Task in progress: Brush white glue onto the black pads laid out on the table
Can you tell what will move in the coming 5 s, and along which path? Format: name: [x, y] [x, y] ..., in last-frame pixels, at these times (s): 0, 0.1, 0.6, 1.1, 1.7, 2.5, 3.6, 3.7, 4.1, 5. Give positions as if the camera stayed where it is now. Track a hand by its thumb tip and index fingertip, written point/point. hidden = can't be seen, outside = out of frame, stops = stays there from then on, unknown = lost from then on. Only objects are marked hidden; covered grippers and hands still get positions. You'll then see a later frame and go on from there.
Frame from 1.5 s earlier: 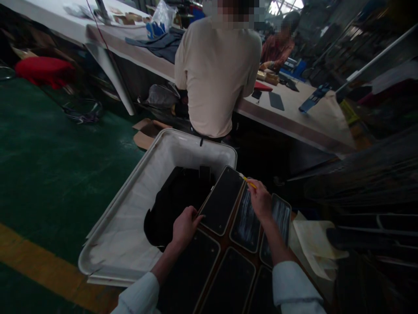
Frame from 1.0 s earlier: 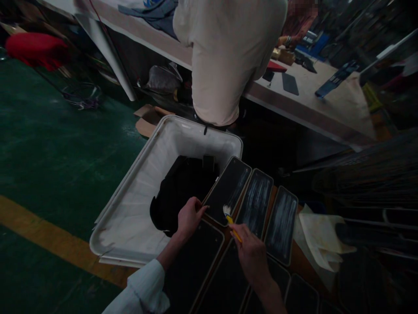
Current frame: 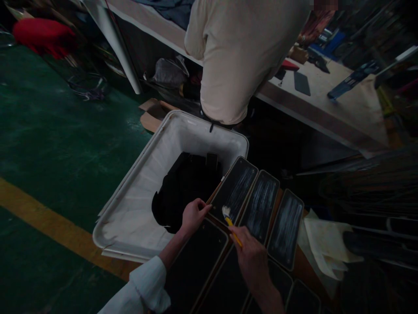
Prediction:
small yellow-handled glue brush: [232, 227] [230, 233] [248, 172] [233, 205] [233, 244] outside outside outside [180, 313] [202, 264]
left hand: [210, 205]/[206, 210] [210, 204]/[206, 210] [210, 205]/[206, 210] [209, 204]/[206, 209] [198, 211]/[195, 214] outside outside outside outside outside
right hand: [233, 237]/[228, 229] [234, 244]/[228, 236] [247, 174]/[245, 170] [237, 214]/[232, 207] [236, 262]/[232, 250] outside outside outside outside [202, 282]/[201, 266]

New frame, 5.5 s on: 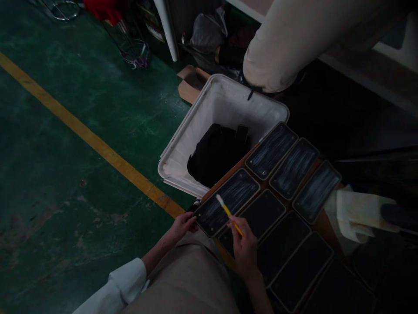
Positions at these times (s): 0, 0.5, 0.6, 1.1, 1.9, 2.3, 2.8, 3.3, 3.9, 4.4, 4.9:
small yellow-handled glue brush: [229, 214] [256, 241] [280, 243] [291, 243] [273, 263] [296, 234] [256, 281] [294, 229] [282, 238] [250, 269] [262, 245]
left hand: [199, 216]/[197, 222] [200, 220]/[200, 222] [199, 224]/[200, 225] [235, 255]/[231, 253] stops
right hand: [232, 226]/[227, 219] [262, 256]/[256, 245] [286, 260]/[281, 248] [293, 254]/[288, 244] [282, 269]/[274, 261] [297, 245]/[292, 235] [263, 289]/[255, 281] [295, 239]/[290, 228] [285, 251]/[279, 240] [260, 277]/[252, 269] [266, 259]/[258, 249]

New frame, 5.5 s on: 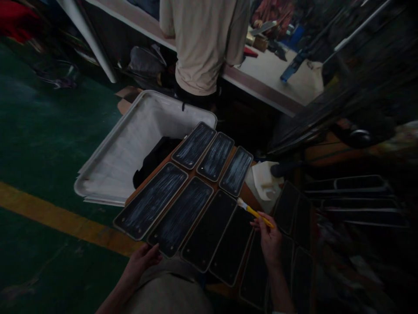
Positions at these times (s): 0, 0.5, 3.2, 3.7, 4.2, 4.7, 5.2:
small yellow-handled glue brush: [253, 213] [284, 200] [291, 212] [287, 210] [282, 212] [278, 213] [242, 224]
left hand: [160, 244]/[159, 247] [171, 259]/[169, 255] unknown
right hand: [261, 218]/[259, 213] [289, 202]/[285, 199] [306, 217]/[301, 221] [293, 212]/[292, 211] [283, 216]/[279, 210] [280, 217]/[276, 212] [245, 233]/[241, 225]

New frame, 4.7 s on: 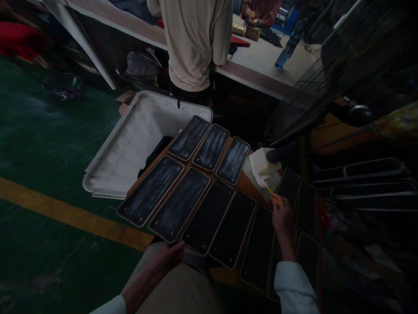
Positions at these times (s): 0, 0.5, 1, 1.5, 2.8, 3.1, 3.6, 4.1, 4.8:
small yellow-handled glue brush: [272, 194] [234, 206] [226, 210] [211, 246] [217, 199] [196, 246] [207, 213] [218, 208] [225, 193]
right hand: [274, 198]/[271, 194] [236, 214]/[234, 207] [228, 218]/[225, 211] [216, 257]/[210, 250] [218, 207]/[216, 201] [198, 256]/[193, 249] [208, 221]/[205, 214] [221, 216]/[218, 210] [227, 199]/[225, 194]

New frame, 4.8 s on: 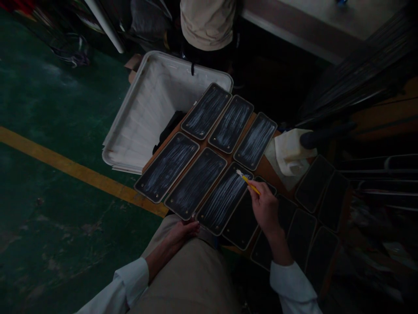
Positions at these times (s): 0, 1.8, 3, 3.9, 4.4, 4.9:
small yellow-handled glue brush: [248, 181] [221, 229] [281, 222] [260, 268] [279, 209] [266, 246]
left hand: [199, 223]/[197, 221] [198, 224]/[198, 221] [235, 244]/[234, 247] stops
right hand: [250, 188]/[247, 182] [223, 239]/[218, 232] [283, 232]/[277, 223] [268, 278]/[260, 268] [281, 218]/[276, 210] [272, 256]/[264, 247]

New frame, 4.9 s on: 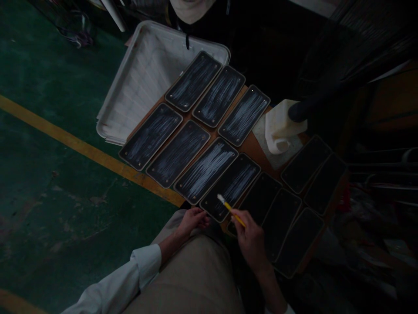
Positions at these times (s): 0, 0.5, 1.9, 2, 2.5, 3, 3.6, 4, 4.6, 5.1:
small yellow-handled glue brush: [231, 210] [229, 192] [237, 198] [226, 215] [285, 211] [297, 212] [292, 214] [293, 208] [285, 227] [256, 257]
right hand: [234, 219]/[229, 211] [229, 202]/[225, 195] [239, 207]/[235, 199] [229, 226]/[224, 218] [286, 222]/[282, 213] [300, 221]/[295, 211] [295, 225]/[291, 216] [295, 217]/[290, 208] [286, 238]/[281, 228] [261, 268]/[254, 259]

